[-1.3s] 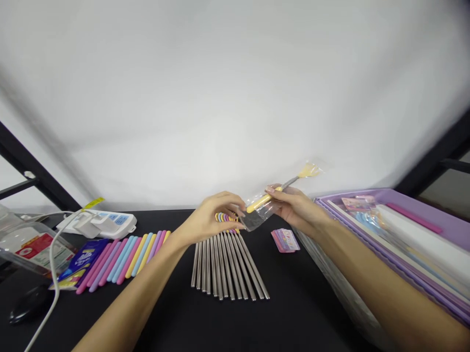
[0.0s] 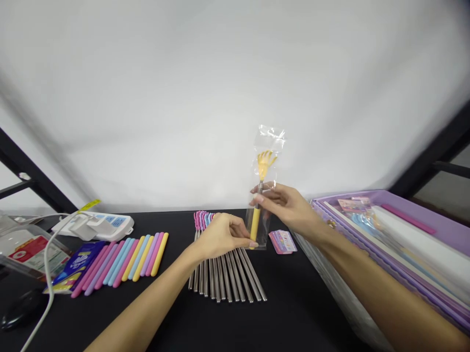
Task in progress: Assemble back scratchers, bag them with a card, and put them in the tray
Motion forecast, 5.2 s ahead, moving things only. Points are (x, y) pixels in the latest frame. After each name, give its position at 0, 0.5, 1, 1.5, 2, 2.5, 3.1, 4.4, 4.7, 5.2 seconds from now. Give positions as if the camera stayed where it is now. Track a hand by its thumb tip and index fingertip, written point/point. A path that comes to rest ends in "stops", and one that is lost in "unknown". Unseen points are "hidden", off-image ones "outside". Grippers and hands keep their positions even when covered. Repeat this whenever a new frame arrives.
yellow back scratcher in clear plastic bag: (260, 192) (256, 242) (249, 283) (257, 290) (255, 295) (254, 298) (251, 302) (249, 300) (249, 298) (252, 294)
small pink printed card: (286, 242) (286, 242) (286, 242) (286, 239) (284, 233) (258, 212) (257, 213) (258, 207) (257, 209) (254, 210)
left hand: (260, 247)/(251, 244) (235, 192)/(226, 177) (246, 218)/(238, 195) (255, 228)/(246, 226) (256, 233)/(252, 211) (259, 237)/(253, 206) (262, 240)/(252, 205) (266, 237)/(262, 222) (264, 234)/(263, 219) (263, 232)/(253, 210)
right hand: (255, 198)/(252, 195) (243, 226)/(252, 232) (294, 250)/(284, 230) (297, 255)/(283, 231) (291, 244)/(283, 225) (268, 211)/(261, 209) (265, 208)/(257, 207) (260, 204)/(258, 204) (259, 205)/(260, 204) (259, 208)/(256, 212)

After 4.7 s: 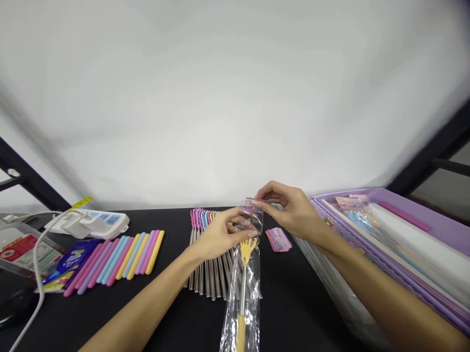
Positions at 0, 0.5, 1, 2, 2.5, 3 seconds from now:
yellow back scratcher in clear plastic bag: (242, 297) (245, 294) (248, 290) (377, 213) (410, 256) (429, 265)
small pink printed card: (253, 207) (250, 208) (247, 215) (312, 161) (348, 198) (357, 197)
left hand: (260, 232)/(259, 217) (259, 230)/(249, 207) (255, 226)/(244, 203) (305, 185)/(294, 179) (375, 230)/(365, 223) (310, 224)/(316, 216)
right hand: (255, 203)/(256, 202) (255, 206)/(252, 210) (254, 206)/(258, 209) (346, 203)/(344, 190) (386, 240)/(386, 234) (351, 224)/(359, 223)

